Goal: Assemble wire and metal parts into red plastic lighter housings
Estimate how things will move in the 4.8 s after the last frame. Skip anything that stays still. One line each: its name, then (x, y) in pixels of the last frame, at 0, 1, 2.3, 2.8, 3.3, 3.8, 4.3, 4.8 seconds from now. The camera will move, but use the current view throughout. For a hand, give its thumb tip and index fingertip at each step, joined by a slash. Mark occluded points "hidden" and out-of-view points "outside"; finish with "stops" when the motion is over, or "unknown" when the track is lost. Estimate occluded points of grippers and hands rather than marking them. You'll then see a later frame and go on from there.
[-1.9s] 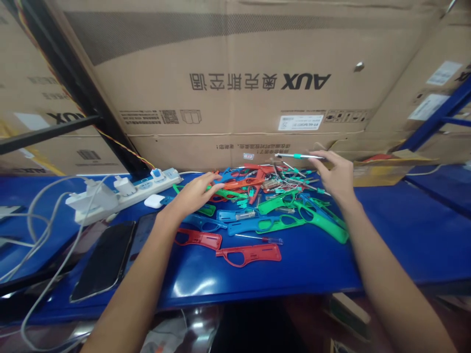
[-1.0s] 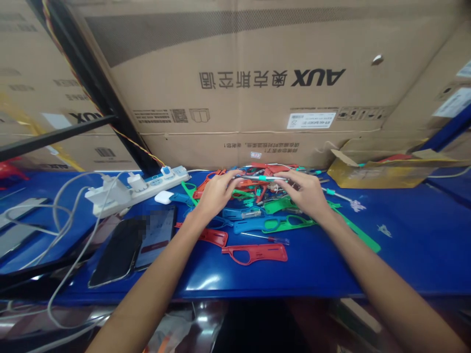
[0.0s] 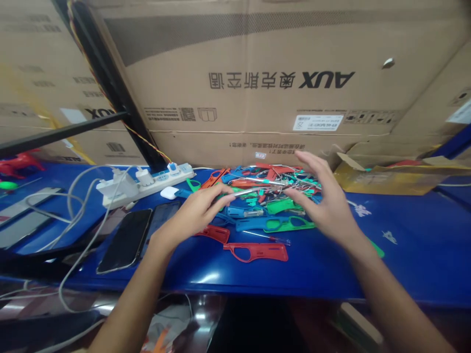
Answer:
metal tube with green collar and wires: (230, 196) (224, 244) (215, 252) (213, 259) (212, 258) stops
red lighter housing half: (258, 252) (258, 252) (258, 252) (267, 261) (265, 257) stops
left hand: (232, 198)/(235, 200) (236, 249)/(237, 240) (233, 255)/(236, 251) (238, 262)/(244, 252) (237, 258)/(244, 254) (239, 256)/(246, 253) stops
right hand: (283, 195)/(287, 163) (276, 251)/(269, 246) (279, 260)/(276, 259) (283, 264)/(279, 263) (281, 264)/(276, 265) (277, 261)/(271, 263) (276, 258)/(270, 263) (279, 261)/(269, 259)

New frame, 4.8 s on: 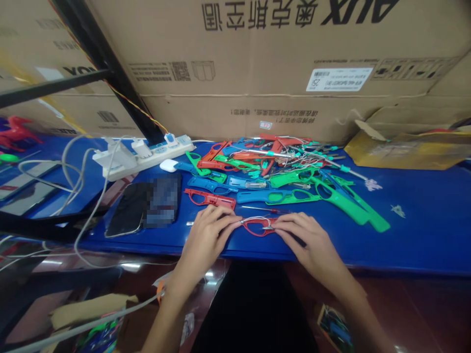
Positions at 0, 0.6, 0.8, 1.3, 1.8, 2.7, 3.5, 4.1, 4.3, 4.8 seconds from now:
left hand: (239, 224)/(245, 220) (242, 227)/(245, 217) (250, 223)/(252, 217) (254, 219)/(255, 219) (254, 220)/(256, 217) (253, 222)/(257, 218) (255, 221)/(254, 222) (253, 215)/(252, 219) (254, 218)/(252, 219) (252, 214)/(252, 219)
right hand: (279, 231)/(270, 229) (277, 241)/(267, 229) (274, 241)/(267, 229) (276, 238)/(267, 230) (276, 238)/(268, 229) (275, 238)/(268, 228) (269, 241)/(265, 222) (270, 238)/(271, 215) (271, 238)/(272, 216) (271, 238)/(267, 217)

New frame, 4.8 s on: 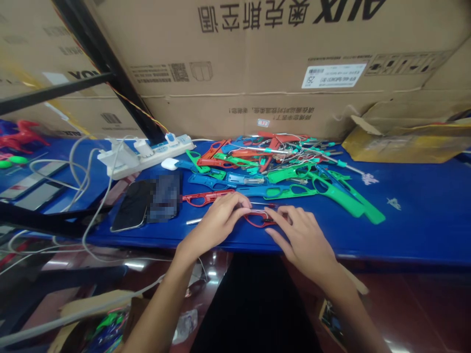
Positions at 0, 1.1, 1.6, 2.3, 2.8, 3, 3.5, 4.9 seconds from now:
metal tube with green collar and wires: (208, 220) (208, 218) (209, 216) (212, 213) (215, 212) (214, 214) (215, 213) (214, 219)
left hand: (250, 207)/(249, 212) (254, 214)/(255, 217) (252, 212)/(254, 213) (240, 215)/(242, 214) (242, 215)/(243, 215) (240, 214)/(240, 214) (240, 214)/(244, 210) (247, 220)/(252, 211)

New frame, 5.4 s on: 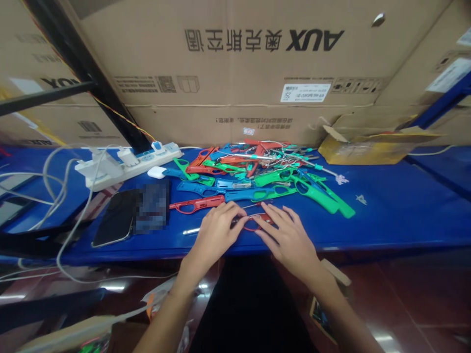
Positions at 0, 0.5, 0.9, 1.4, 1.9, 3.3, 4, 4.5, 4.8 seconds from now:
left hand: (246, 217)/(245, 219) (246, 216)/(245, 220) (249, 215)/(248, 218) (248, 217)/(248, 219) (250, 220)/(249, 214) (245, 233)/(252, 221) (248, 231)/(252, 220) (251, 229)/(250, 220) (251, 227)/(250, 222)

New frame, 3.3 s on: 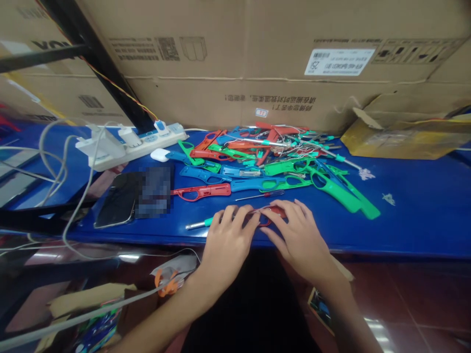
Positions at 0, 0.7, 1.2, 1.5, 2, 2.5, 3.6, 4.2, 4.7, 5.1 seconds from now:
metal tube with green collar and wires: (209, 223) (210, 223) (210, 222) (209, 222) (208, 224) (203, 219) (201, 213) stops
clear lighter fuel tank: (250, 173) (250, 173) (250, 173) (250, 173) (250, 173) (250, 173) (250, 173) (249, 170) (245, 187) (245, 202)
left hand: (251, 226)/(259, 214) (253, 224)/(259, 213) (257, 222)/(257, 213) (258, 221)/(257, 214) (255, 222)/(255, 216) (250, 219)/(246, 210) (247, 213)/(247, 206) (250, 172)/(249, 172) (248, 189)/(246, 185) (250, 209)/(250, 197)
right hand: (264, 227)/(261, 212) (265, 226)/(262, 212) (266, 226)/(261, 212) (266, 226)/(261, 213) (265, 226)/(259, 213) (261, 223)/(256, 212) (272, 220)/(271, 202) (393, 188)/(392, 185) (370, 176)/(369, 176) (371, 176)/(379, 177)

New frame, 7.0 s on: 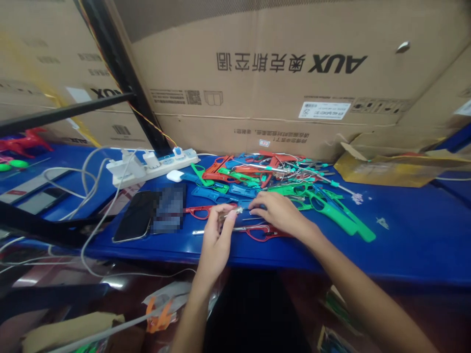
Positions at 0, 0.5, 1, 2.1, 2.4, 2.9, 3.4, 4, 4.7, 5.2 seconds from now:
clear lighter fuel tank: (231, 214) (238, 217) (256, 229) (258, 232) (258, 233) (259, 235) (260, 236) (297, 217) (286, 231) (286, 232)
small white plastic lever: (249, 211) (254, 204) (268, 225) (268, 237) (269, 237) (269, 239) (271, 240) (311, 219) (284, 230) (282, 231)
left hand: (233, 211)/(233, 210) (240, 217)/(241, 214) (258, 231)/(258, 227) (260, 233)/(262, 231) (261, 236)/(264, 234) (262, 238)/(267, 238) (261, 237)/(265, 235) (269, 211)/(272, 215) (269, 229)/(270, 232) (268, 231)/(271, 233)
right hand: (253, 210)/(250, 211) (256, 206)/(255, 209) (272, 228)/(267, 221) (271, 238)/(272, 231) (272, 238)/(272, 233) (272, 237)/(272, 238) (278, 235)/(270, 228) (296, 221)/(294, 214) (279, 237)/(276, 227) (278, 238)/(279, 229)

